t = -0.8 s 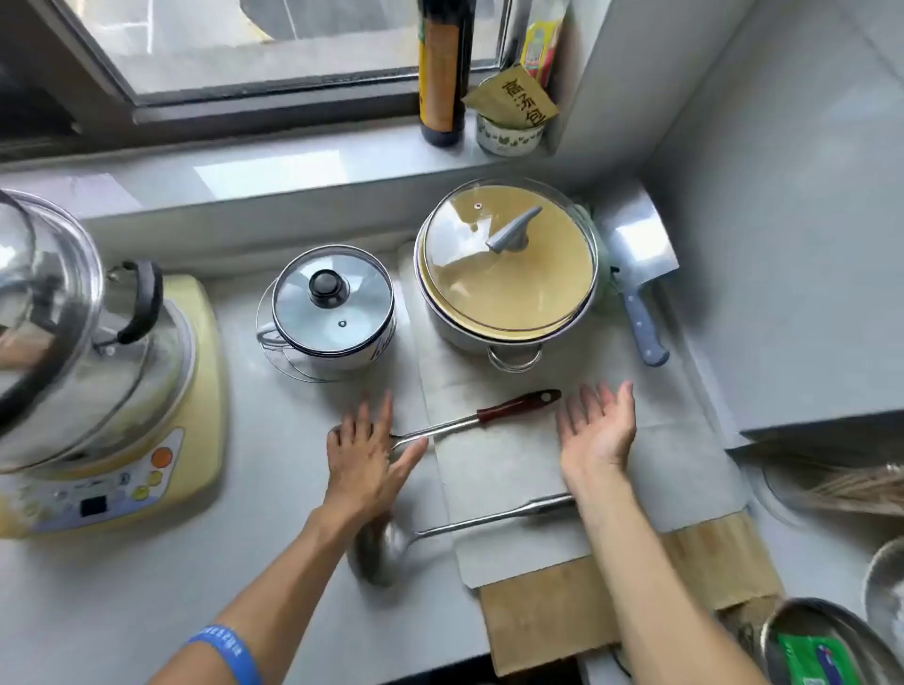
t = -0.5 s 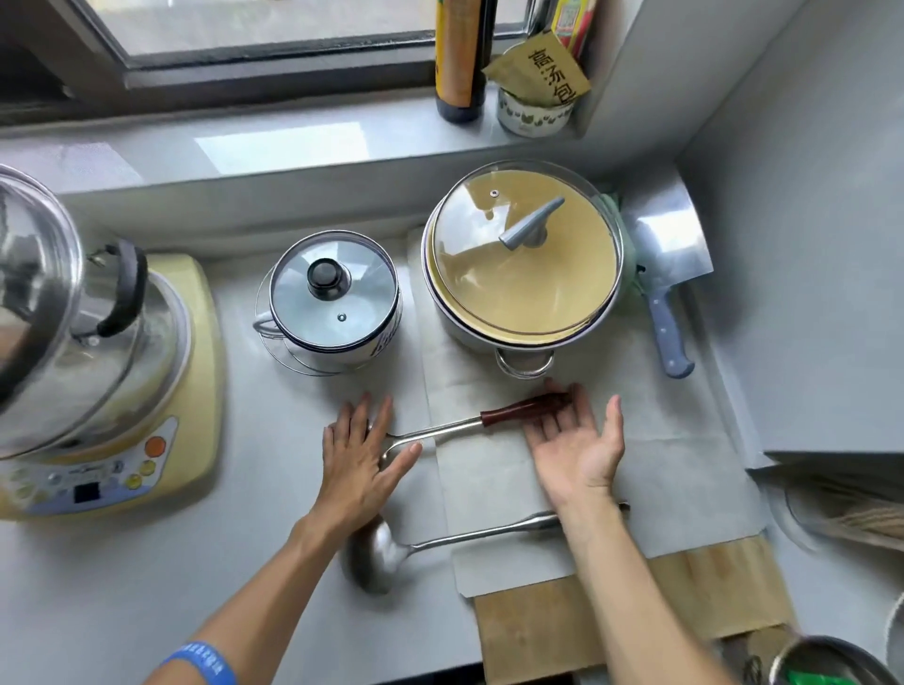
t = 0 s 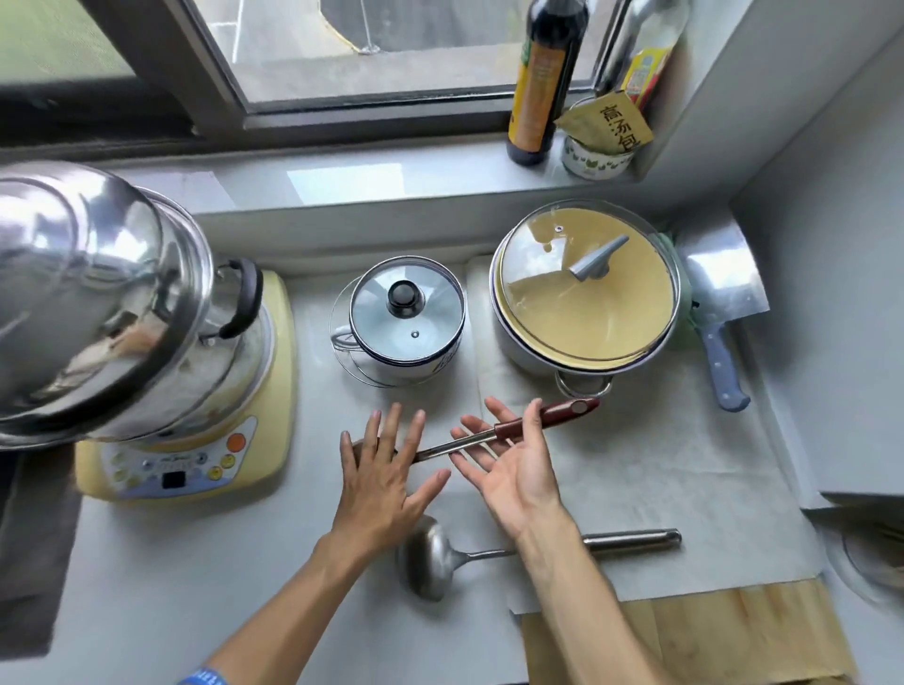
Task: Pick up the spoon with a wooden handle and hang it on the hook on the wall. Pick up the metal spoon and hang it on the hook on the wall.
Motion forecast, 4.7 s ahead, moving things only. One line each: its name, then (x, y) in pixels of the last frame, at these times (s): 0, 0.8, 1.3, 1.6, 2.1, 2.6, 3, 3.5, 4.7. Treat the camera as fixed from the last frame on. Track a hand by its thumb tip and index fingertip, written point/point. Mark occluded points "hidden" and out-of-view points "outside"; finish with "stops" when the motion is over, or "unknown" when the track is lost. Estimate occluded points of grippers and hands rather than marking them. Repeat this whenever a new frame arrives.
spatula-like spoon with dark red wooden handle: (469, 441) outside outside outside outside outside outside stops
all-metal ladle spoon: (520, 549) (520, 549) (520, 549) (520, 549) (520, 549) (520, 549) (520, 549) (520, 549) (737, 382)
left hand: (444, 469)/(420, 409) outside outside outside outside outside outside (550, 555)/(529, 466) (634, 502)/(690, 377)

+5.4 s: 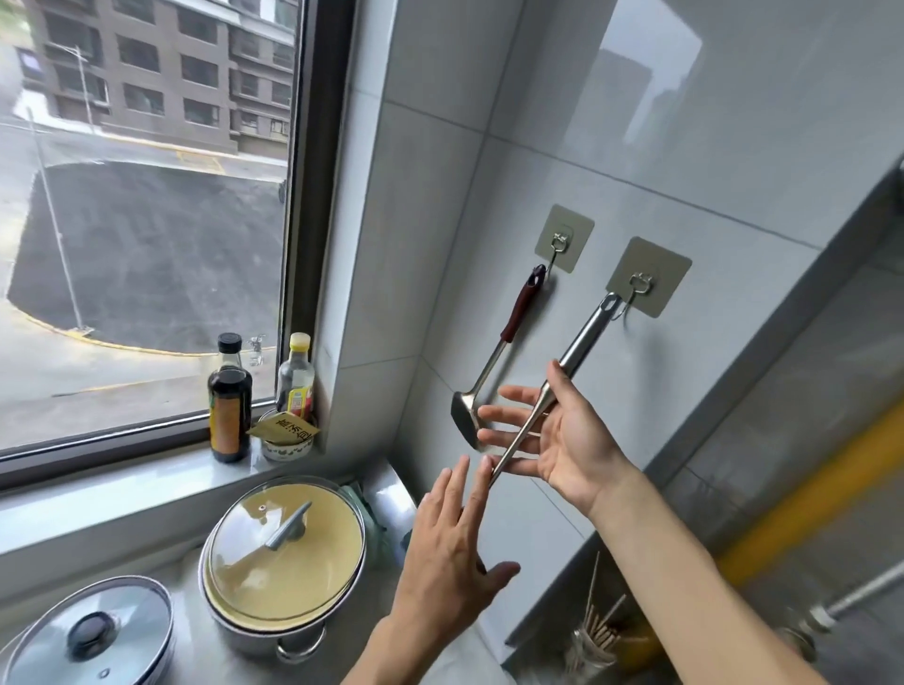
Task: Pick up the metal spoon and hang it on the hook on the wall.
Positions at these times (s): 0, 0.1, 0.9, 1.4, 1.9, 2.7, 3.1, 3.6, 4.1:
all-metal ladle spoon: (534, 417) (537, 417) (554, 424) (554, 420) (553, 412) stops
left hand: (523, 562)/(485, 460) (526, 562)/(489, 460) (536, 556)/(520, 469) (537, 543)/(527, 459) (467, 504)/(464, 426) (481, 473)/(491, 399) (483, 469)/(494, 398) (483, 458)/(493, 396) (485, 457)/(493, 396)
right hand: (549, 362)/(502, 394) (551, 365)/(504, 396) (554, 390)/(524, 408) (545, 423)/(535, 426) (522, 492)/(517, 432) (523, 503)/(514, 441) (520, 504)/(509, 442) stops

